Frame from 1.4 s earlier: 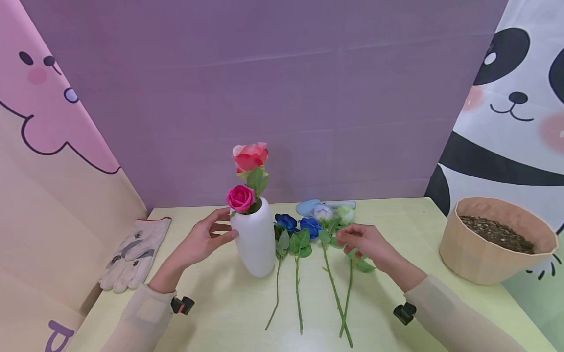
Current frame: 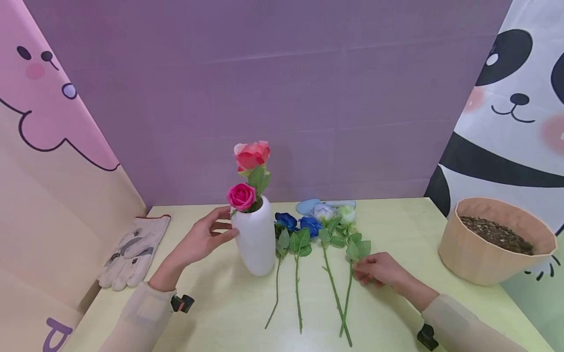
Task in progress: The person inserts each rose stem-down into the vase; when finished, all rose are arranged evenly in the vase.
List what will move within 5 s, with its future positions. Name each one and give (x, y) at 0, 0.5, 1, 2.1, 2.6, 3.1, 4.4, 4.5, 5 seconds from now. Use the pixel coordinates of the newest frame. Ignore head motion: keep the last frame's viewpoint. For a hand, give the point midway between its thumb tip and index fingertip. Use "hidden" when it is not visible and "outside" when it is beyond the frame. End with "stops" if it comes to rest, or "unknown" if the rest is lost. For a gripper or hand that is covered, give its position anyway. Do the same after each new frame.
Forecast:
pale green rose: (352, 254) (352, 253) (354, 249) (351, 242) (349, 235) (349, 222) (346, 186) (345, 182) (343, 167)
right hand: (362, 266) (361, 265) (364, 258) (358, 248) (356, 240) (356, 227) (348, 189) (347, 186) (343, 175)

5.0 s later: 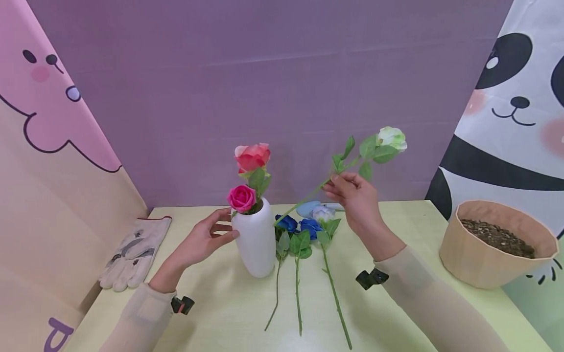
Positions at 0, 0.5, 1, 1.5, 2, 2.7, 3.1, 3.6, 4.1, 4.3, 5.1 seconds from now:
pale green rose: (343, 169) (336, 159) (324, 159) (299, 167) (281, 170) (277, 164) (265, 164) (263, 166) (267, 168) stops
right hand: (343, 177) (336, 165) (320, 168) (297, 179) (283, 185) (278, 183) (273, 191) (270, 192) (276, 194) (283, 196) (311, 215)

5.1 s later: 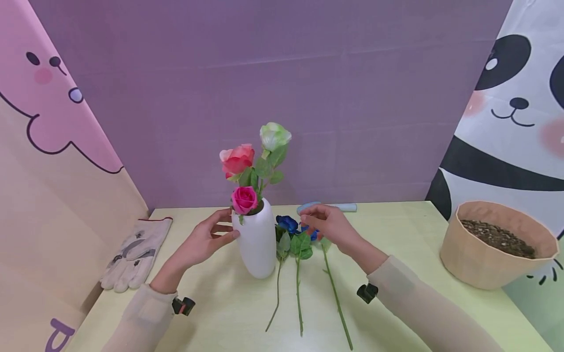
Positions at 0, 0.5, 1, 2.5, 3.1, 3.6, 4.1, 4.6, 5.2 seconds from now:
pale lavender-white rose: (326, 258) (326, 258) (326, 258) (326, 257) (329, 253) (328, 243) (321, 229) (321, 212) (323, 191)
right hand: (311, 216) (321, 227) (330, 242) (336, 262) (338, 249) (335, 234) (331, 224) (331, 207) (332, 190)

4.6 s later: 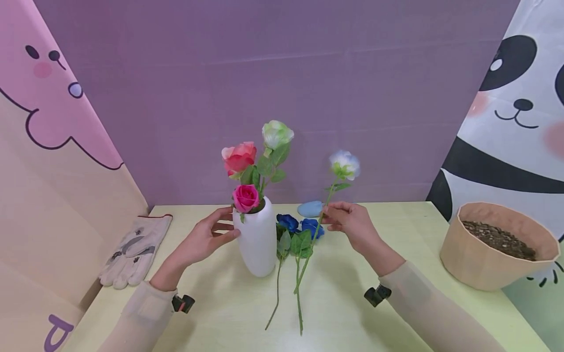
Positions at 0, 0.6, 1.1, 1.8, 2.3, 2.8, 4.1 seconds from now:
pale lavender-white rose: (323, 212) (326, 190) (334, 170) (331, 167) (318, 168) (314, 165) (291, 160)
right hand: (333, 206) (334, 190) (341, 172) (332, 171) (318, 174) (310, 174) (287, 180)

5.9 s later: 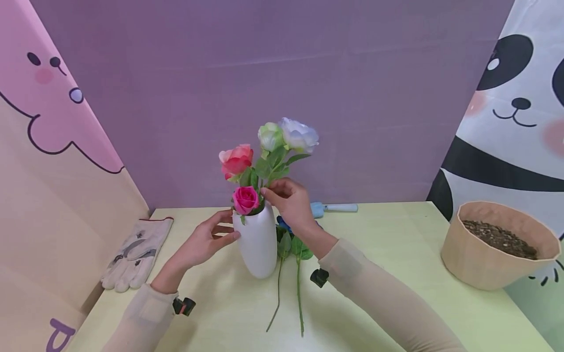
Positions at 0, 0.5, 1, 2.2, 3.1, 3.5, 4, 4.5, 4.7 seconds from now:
pale lavender-white rose: (277, 168) (271, 169) (259, 173) stops
right hand: (277, 189) (276, 189) (273, 193) (291, 206) (304, 242) (308, 254) (309, 262) stops

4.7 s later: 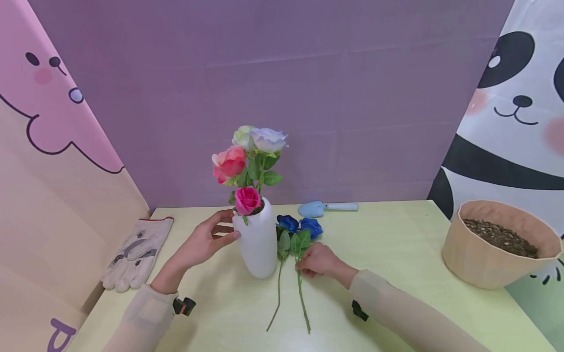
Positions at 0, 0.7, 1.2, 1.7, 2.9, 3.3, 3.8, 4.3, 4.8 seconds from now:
bright blue rose: (299, 261) (301, 254) (304, 238) (307, 215) (324, 172) (327, 169) (319, 170) (304, 175) (288, 179)
right hand: (309, 265) (311, 252) (314, 235) (316, 214) (332, 171) (337, 169) (322, 172) (301, 180) (292, 184)

